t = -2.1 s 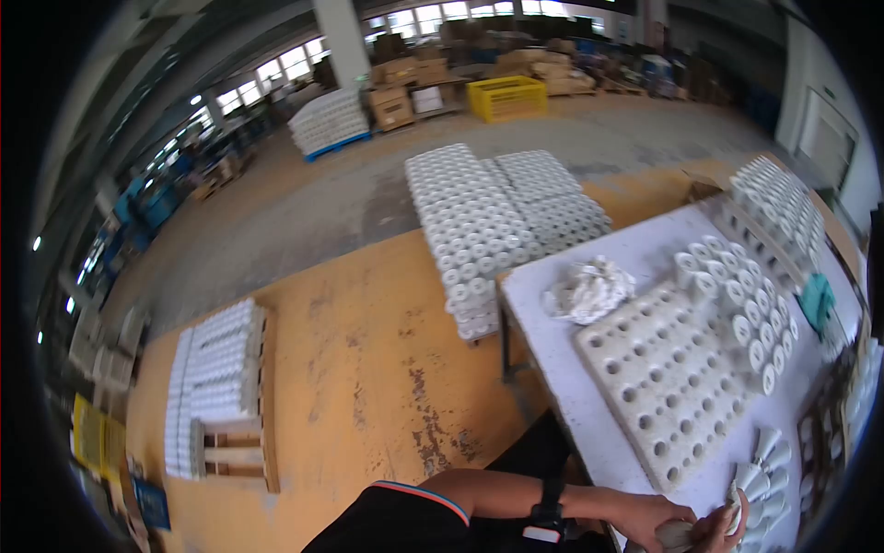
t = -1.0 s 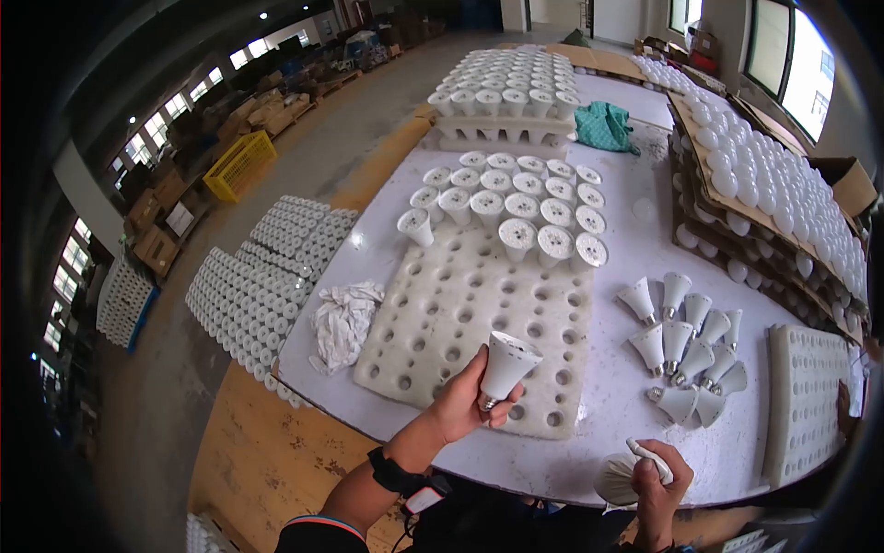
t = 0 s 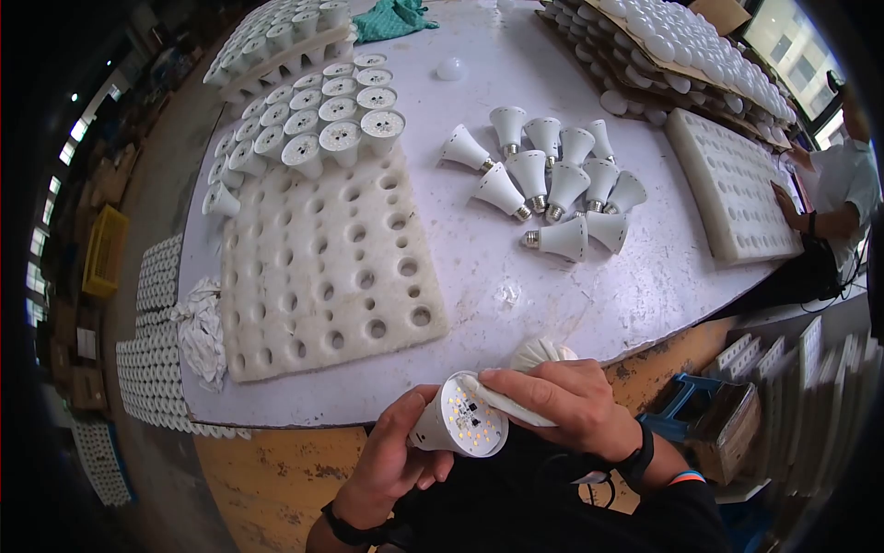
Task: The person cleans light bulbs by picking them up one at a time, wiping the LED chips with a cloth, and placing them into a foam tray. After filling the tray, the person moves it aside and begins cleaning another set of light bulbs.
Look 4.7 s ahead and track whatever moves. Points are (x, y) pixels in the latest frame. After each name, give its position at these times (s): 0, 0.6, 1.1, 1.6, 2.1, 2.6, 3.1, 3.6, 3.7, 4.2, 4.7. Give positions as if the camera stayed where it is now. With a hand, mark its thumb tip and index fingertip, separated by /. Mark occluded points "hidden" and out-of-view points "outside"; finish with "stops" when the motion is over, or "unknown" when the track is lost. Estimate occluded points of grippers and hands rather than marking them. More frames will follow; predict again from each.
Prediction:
white twisted cloth bundle: (528, 384) (533, 384) (526, 390) (552, 385) (597, 351) (577, 320) (552, 344) (560, 375) (557, 380) (550, 376) (550, 376)
white LED bulb body: (461, 416) (469, 414) (457, 409) (453, 355) (531, 255) (549, 234) stops
white LED bulb body: (301, 153) (301, 153) (301, 153) (301, 153) (301, 153) (301, 153) (325, 214) (481, 396) (483, 402) (485, 410) (481, 396)
left hand: (406, 391)/(456, 397) (409, 409)/(444, 390) (416, 447)/(420, 401) (400, 374)/(406, 336) (516, 230)/(520, 237) (309, 180)/(292, 179) (296, 204)/(343, 215) (428, 373)/(476, 392) (429, 376)/(478, 398) (437, 381)/(482, 402) (429, 409)/(447, 372)
right hand: (509, 407)/(492, 371) (515, 405)/(504, 376) (498, 411)/(509, 392) (525, 400)/(528, 380) (590, 339)/(591, 324) (586, 295)/(574, 280) (556, 331)/(556, 315) (533, 390)/(531, 355) (530, 395)/(527, 362) (534, 395)/(524, 362) (533, 397)/(532, 371)

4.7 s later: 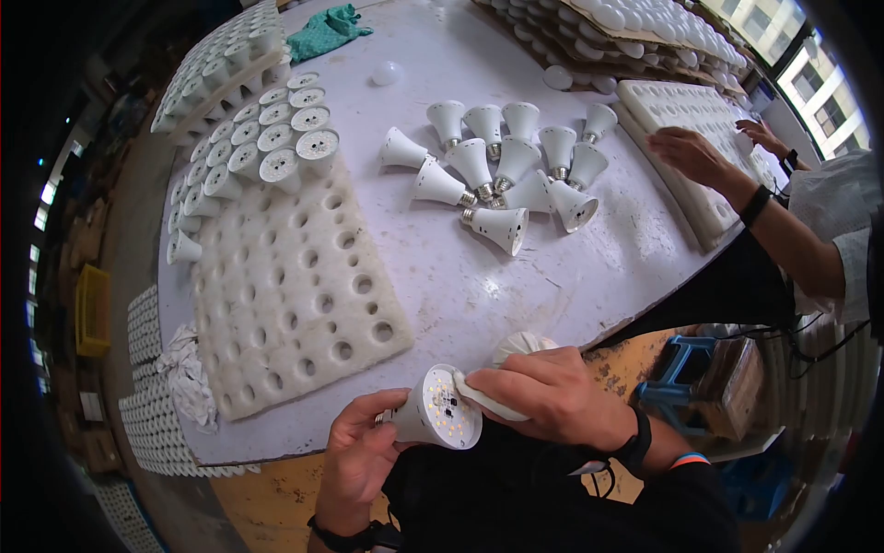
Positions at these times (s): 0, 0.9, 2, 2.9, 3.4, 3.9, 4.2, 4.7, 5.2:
white twisted cloth bundle: (506, 380) (513, 375) (510, 324) (510, 370) (505, 371) (510, 370) (510, 377) (510, 383) (554, 358)
white LED bulb body: (437, 409) (405, 355) (430, 209) stops
white LED bulb body: (279, 169) (279, 169) (279, 167) (438, 399) (445, 408) (444, 400) (438, 392) (436, 401) (432, 325)
left hand: (386, 429)/(402, 389) (380, 399)/(361, 336) (297, 177)/(287, 172) (379, 377)/(432, 382) (395, 381)/(444, 391) (388, 407)/(415, 376) (383, 413)/(401, 389) (389, 432)/(384, 412) (391, 355)/(391, 318)
right hand: (493, 403)/(482, 379) (484, 392)/(484, 371) (501, 315)/(492, 294) (495, 391)/(477, 355) (489, 391)/(468, 362) (497, 391)/(485, 365) (487, 393)/(487, 372) (482, 401)/(495, 384) (529, 362)/(522, 354)

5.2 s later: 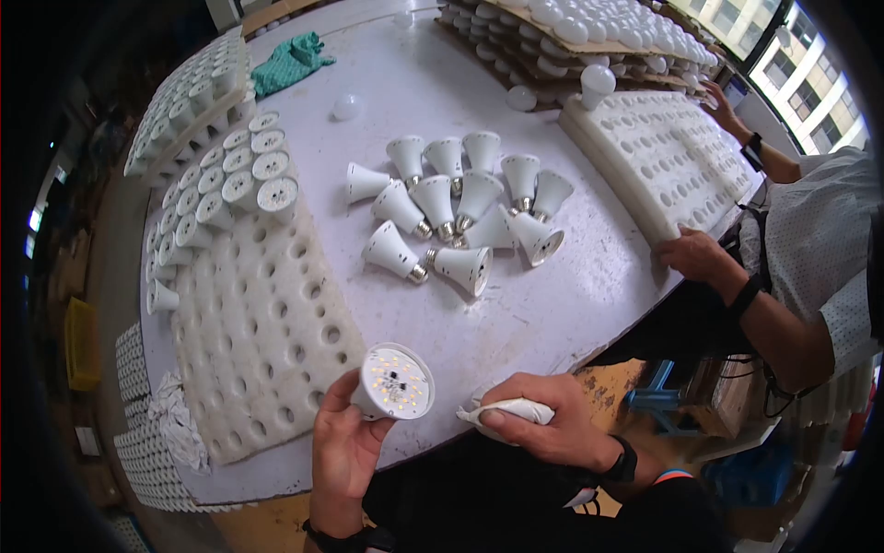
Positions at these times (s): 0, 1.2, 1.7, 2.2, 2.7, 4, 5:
white twisted cloth bundle: (511, 413) (488, 492) (192, 376) (61, 322) (52, 355) (701, 180) (738, 220)
white LED bulb body: (392, 383) (518, 227) stops
white LED bulb body: (162, 297) (162, 297) (162, 297) (162, 297) (162, 297) (344, 292) (486, 249)
left hand: (356, 413)/(354, 377) (506, 543)/(501, 431) (204, 419)/(205, 373) (81, 426)/(88, 356) (150, 314)/(150, 312) (382, 325)/(381, 314) (502, 254)/(479, 237)
right hand: (485, 418)/(480, 410) (530, 364)/(480, 391) (148, 310)/(175, 294) (57, 301)/(81, 290) unknown

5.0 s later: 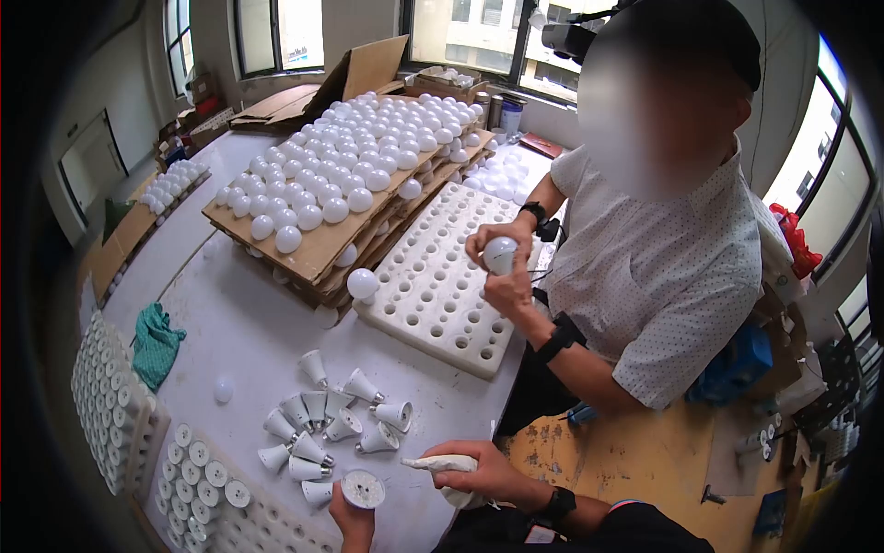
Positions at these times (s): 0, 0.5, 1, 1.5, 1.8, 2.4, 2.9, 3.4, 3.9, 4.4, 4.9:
white twisted cloth bundle: (449, 469) (446, 440) outside outside outside outside outside outside (378, 530) outside outside
white LED bulb body: (362, 491) (332, 473) outside outside outside outside outside (296, 552) (330, 485) stops
white LED bulb body: (238, 495) (238, 495) (238, 495) (238, 495) (238, 495) (238, 495) (238, 495) (238, 495) (238, 495) (239, 498) outside
left hand: (371, 486)/(355, 484) (333, 485)/(346, 465) outside outside outside outside outside outside/(293, 550) (367, 494)/(351, 477) (253, 499)/(234, 489) outside/(275, 552)
right hand: (435, 481)/(422, 462) (432, 457)/(420, 436) outside outside outside outside outside outside (365, 529)/(358, 517) outside/(300, 542) outside

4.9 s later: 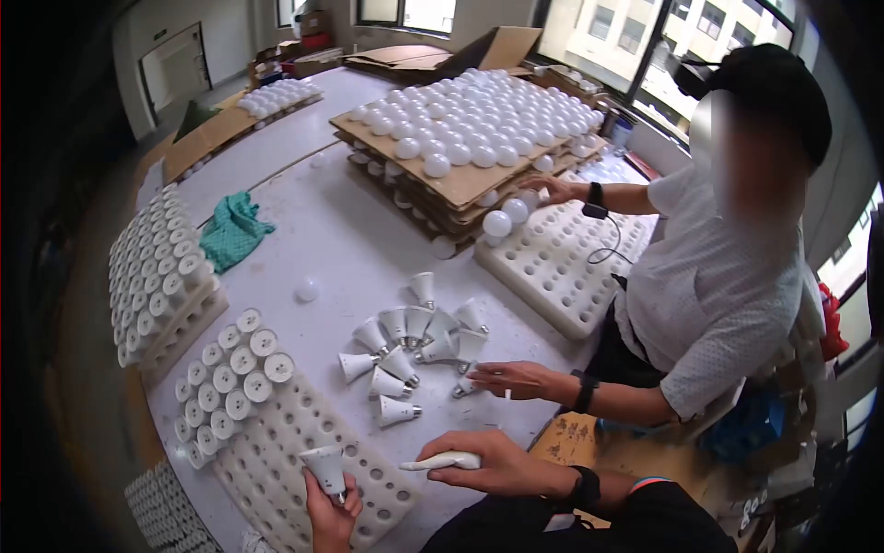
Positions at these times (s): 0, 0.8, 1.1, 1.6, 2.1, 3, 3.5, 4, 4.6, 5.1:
white twisted cloth bundle: (447, 462) (494, 465) (498, 468) (474, 483) (463, 486) (480, 495) (502, 468) (518, 432) (452, 436) (473, 430)
white LED bulb body: (325, 469) (418, 499) (415, 495) (427, 516) (431, 517) (429, 522) (394, 461) (456, 362) stops
white LED bulb body: (279, 368) (279, 368) (279, 368) (279, 368) (279, 368) (279, 368) (279, 368) (279, 368) (280, 369) (346, 428)
left hand: (304, 462)/(340, 459) (377, 507)/(416, 504) (372, 504)/(409, 500) (380, 510)/(425, 512) (385, 510)/(430, 512) (430, 543)/(359, 497) (384, 491)/(355, 459) (426, 400)/(415, 392) (298, 380)/(278, 374) (319, 427)/(344, 423)
right hand: (452, 473)/(440, 454) (486, 479)/(471, 450) (489, 483)/(475, 456) (468, 497)/(444, 479) (462, 499)/(435, 482) (466, 512)/(472, 493) (483, 479)/(475, 475) (513, 429)/(504, 416) (443, 447)/(427, 426) (466, 443)/(453, 419)

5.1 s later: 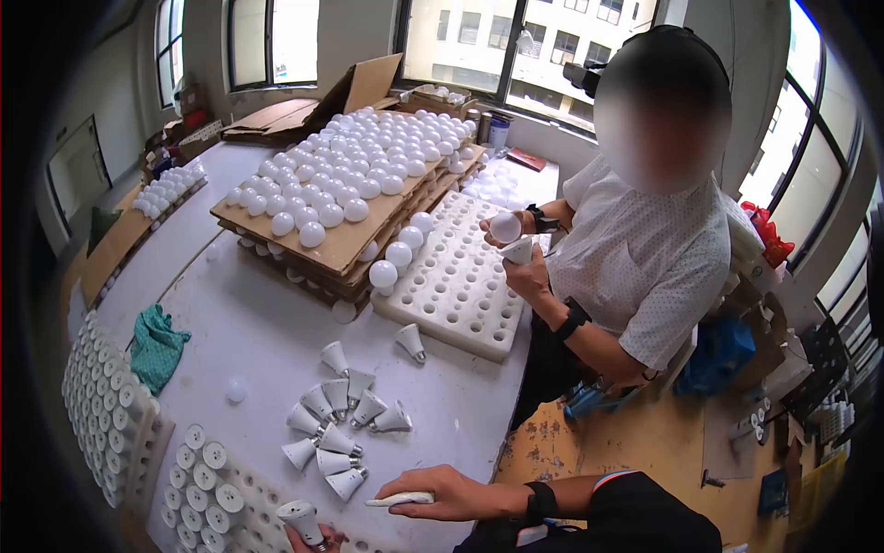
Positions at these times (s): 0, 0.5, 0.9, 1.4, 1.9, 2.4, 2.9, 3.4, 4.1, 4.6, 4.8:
white twisted cloth bundle: (403, 499) (414, 546) outside (415, 545) (426, 549) outside (458, 492) (377, 541) outside outside outside
white LED bulb body: (300, 521) outside outside outside outside outside (406, 472) (378, 460) stops
white LED bulb body: (229, 498) (229, 498) (229, 498) (229, 498) (229, 498) (229, 498) (229, 498) (229, 498) (228, 507) outside outside
left hand: (285, 523)/(305, 512) outside outside outside outside outside (406, 482)/(403, 472) (286, 547)/(280, 538) (244, 505)/(237, 504) outside outside
right hand: (400, 512)/(381, 494) outside/(379, 551) outside outside/(395, 552) outside/(420, 550) outside (452, 510)/(433, 491) (375, 543)/(350, 528) outside outside outside

